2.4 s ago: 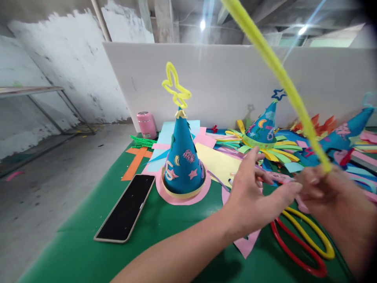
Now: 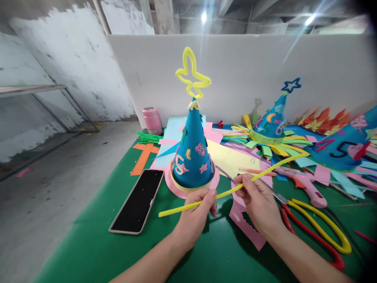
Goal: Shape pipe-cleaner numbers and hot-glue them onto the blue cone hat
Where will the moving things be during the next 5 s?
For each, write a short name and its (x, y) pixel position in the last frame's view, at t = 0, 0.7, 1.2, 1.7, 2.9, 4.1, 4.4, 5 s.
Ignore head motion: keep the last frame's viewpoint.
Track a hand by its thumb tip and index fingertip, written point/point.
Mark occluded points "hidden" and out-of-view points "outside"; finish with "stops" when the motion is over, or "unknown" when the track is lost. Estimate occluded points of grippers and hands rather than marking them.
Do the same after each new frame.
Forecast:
yellow pipe cleaner: (231, 191) (268, 184) (259, 231) (243, 215) (243, 156) (239, 183) (233, 188) (235, 187)
left hand: (215, 190)/(217, 214) (207, 186)/(208, 206) (218, 195)/(214, 218) (214, 193)/(217, 206) (222, 199)/(231, 195) (215, 189)/(216, 215) (225, 200)/(227, 225) (218, 196)/(220, 205)
right hand: (243, 178)/(237, 181) (240, 186)/(233, 186) (227, 202)/(228, 219) (226, 192)/(231, 204) (242, 185)/(237, 178) (228, 190)/(224, 203) (227, 196)/(215, 198) (229, 187)/(221, 187)

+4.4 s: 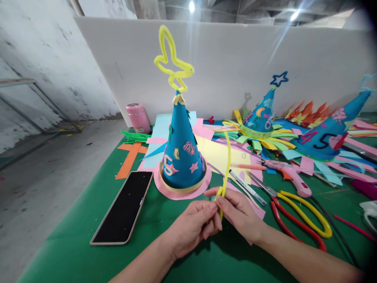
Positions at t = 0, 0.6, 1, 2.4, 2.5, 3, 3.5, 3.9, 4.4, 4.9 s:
yellow pipe cleaner: (224, 187) (226, 186) (228, 186) (225, 214) (225, 215) (222, 208) (221, 197) (227, 189) (230, 201) (233, 194)
left hand: (216, 201)/(218, 228) (209, 196)/(211, 206) (210, 194)/(210, 205) (229, 235)/(227, 248) (230, 235)/(225, 246) (224, 218)/(226, 227) (221, 205)/(220, 214) (207, 194)/(207, 192) (211, 196)/(209, 194) (207, 192)/(209, 195)
right hand: (218, 197)/(206, 199) (221, 186)/(212, 186) (222, 190)/(218, 189) (220, 211)/(223, 212) (219, 211)/(222, 212) (215, 196)/(220, 201) (215, 192)/(221, 195) (215, 191)/(215, 198) (209, 197)/(207, 200) (214, 191)/(213, 199)

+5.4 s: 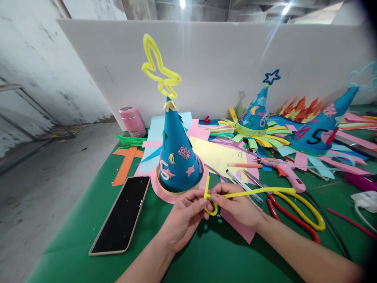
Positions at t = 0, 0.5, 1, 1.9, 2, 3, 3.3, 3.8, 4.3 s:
yellow pipe cleaner: (231, 196) (229, 196) (228, 196) (228, 197) (228, 196) (227, 194) (225, 191) (224, 190) (232, 196)
left hand: (208, 201)/(211, 196) (208, 198)/(209, 193) (203, 195)/(204, 197) (206, 196)/(208, 199) (206, 196)/(208, 199) (204, 194)/(203, 205) (207, 194)/(208, 204) (206, 194)/(209, 201) (212, 199)/(211, 210)

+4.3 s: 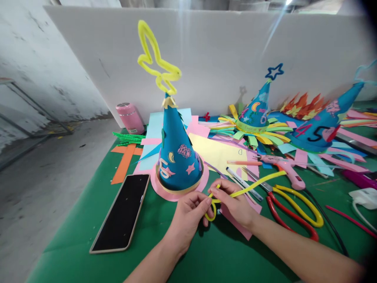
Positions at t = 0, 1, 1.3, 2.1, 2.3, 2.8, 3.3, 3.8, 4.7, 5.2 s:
yellow pipe cleaner: (233, 195) (228, 199) (228, 205) (220, 188) (221, 190) (221, 189) (224, 189) (223, 191) stops
left hand: (212, 198)/(211, 209) (205, 194)/(202, 205) (208, 198)/(204, 210) (203, 192)/(203, 201) (206, 194)/(207, 201) (207, 195)/(207, 203) (210, 196)/(208, 206) stops
right hand: (212, 189)/(214, 198) (224, 187)/(215, 173) (217, 193)/(207, 189) (216, 195)/(207, 186) (211, 197)/(205, 198) (213, 194)/(211, 198) (214, 197)/(211, 199) (214, 197)/(216, 203) (214, 197)/(213, 200) (214, 198)/(212, 200)

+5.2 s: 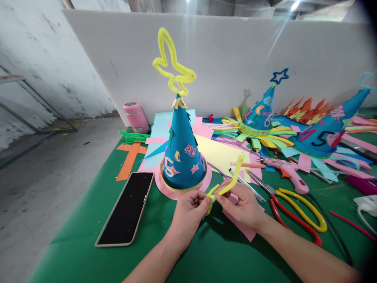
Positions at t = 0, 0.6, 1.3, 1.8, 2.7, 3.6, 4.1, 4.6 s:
yellow pipe cleaner: (224, 191) (218, 202) (226, 204) (220, 205) (219, 203) (223, 190) stops
left hand: (214, 198)/(211, 206) (226, 218)/(222, 229) (231, 221)/(229, 228) (236, 224)/(235, 228) (231, 223)/(232, 225) (213, 198)/(214, 200) (213, 197)/(213, 196) (212, 195)/(212, 203)
right hand: (218, 197)/(216, 199) (215, 204)/(219, 204) (224, 201)/(229, 199) (218, 211)/(224, 209) (217, 206)/(224, 205) (216, 194)/(218, 199) (219, 193)/(222, 197) (218, 194)/(221, 198)

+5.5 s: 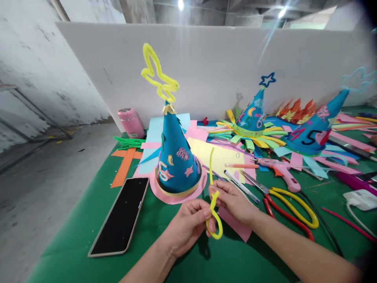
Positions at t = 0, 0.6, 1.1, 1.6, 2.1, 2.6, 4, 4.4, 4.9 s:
yellow pipe cleaner: (213, 200) (210, 190) (211, 191) (208, 189) (206, 195) (205, 196) (210, 204) (212, 205) (213, 206)
scissors with red and yellow handles: (278, 203) (275, 198) (273, 198) (265, 210) (255, 228) (255, 226) (249, 228) (249, 228) (252, 229)
left hand: (211, 208)/(209, 218) (206, 201)/(206, 205) (207, 201)/(207, 206) (203, 201)/(205, 208) (200, 205)/(202, 213) (200, 208)/(202, 215) (208, 216)/(212, 223) (209, 218)/(212, 225) (212, 217)/(213, 225)
right hand: (211, 187)/(220, 199) (269, 194)/(266, 186) (286, 203)/(283, 199) unknown

